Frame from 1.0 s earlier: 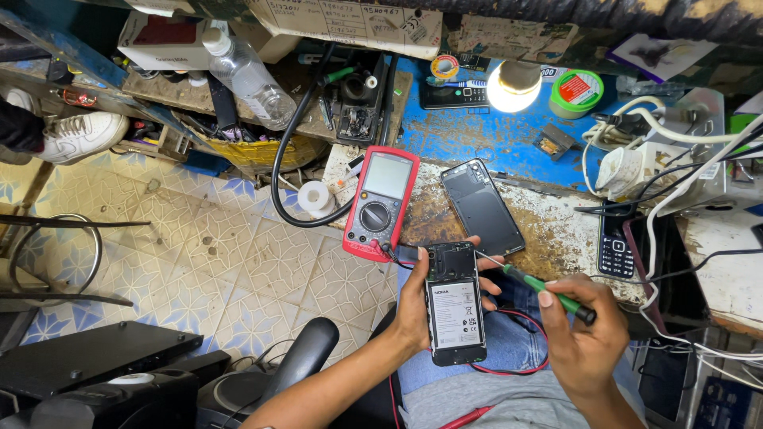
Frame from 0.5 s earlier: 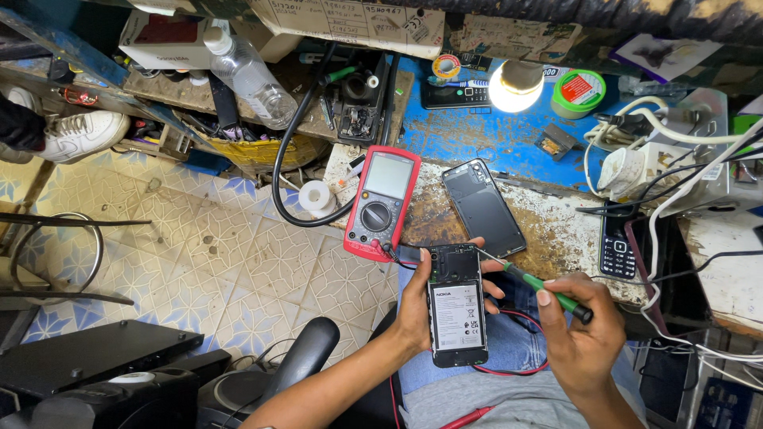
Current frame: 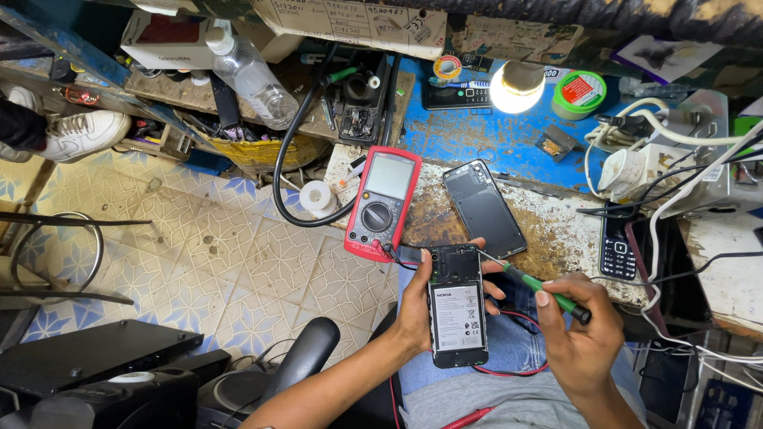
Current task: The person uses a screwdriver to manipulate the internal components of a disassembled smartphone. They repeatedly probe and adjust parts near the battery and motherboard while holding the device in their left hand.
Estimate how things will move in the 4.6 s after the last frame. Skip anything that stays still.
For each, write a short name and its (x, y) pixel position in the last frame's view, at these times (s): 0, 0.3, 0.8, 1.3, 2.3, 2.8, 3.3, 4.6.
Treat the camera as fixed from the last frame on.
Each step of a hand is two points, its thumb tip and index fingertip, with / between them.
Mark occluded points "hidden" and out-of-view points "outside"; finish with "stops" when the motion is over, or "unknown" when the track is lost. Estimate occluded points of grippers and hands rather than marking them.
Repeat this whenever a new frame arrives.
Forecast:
disassembled Nokia smartphone: (455, 306) (457, 306) (457, 305) (456, 308) (464, 320) (462, 316) (461, 314) (454, 308)
left hand: (425, 258)/(488, 248) (426, 260)/(488, 248) (442, 269)/(484, 251) (449, 275)/(486, 256) (456, 279)/(496, 268) (452, 274)/(487, 261) (451, 274)/(492, 269) (434, 266)/(475, 257)
right hand: (548, 300)/(551, 295) (551, 298)/(556, 294) (527, 316)/(530, 293) (542, 302)/(546, 286) (546, 287)/(559, 292) (539, 301)/(543, 275) (537, 285)/(553, 291) (537, 290)/(536, 281)

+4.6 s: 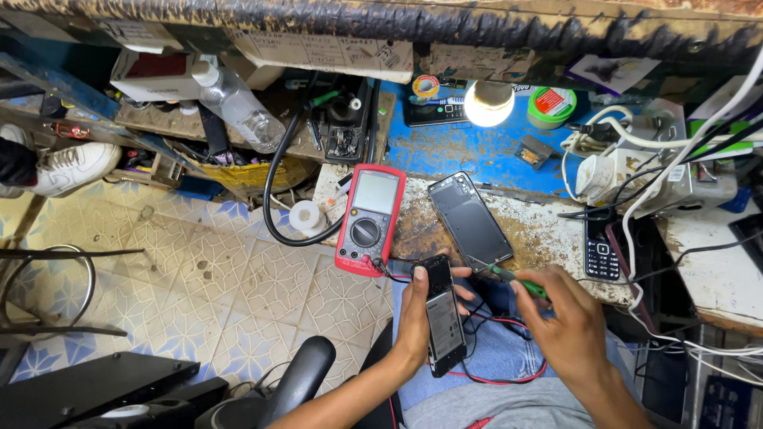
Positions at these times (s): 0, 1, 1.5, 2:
green-handled screwdriver: (517, 281) (508, 277) (501, 280) (504, 282)
left hand: (419, 275)/(460, 265) (407, 263)/(459, 254) stops

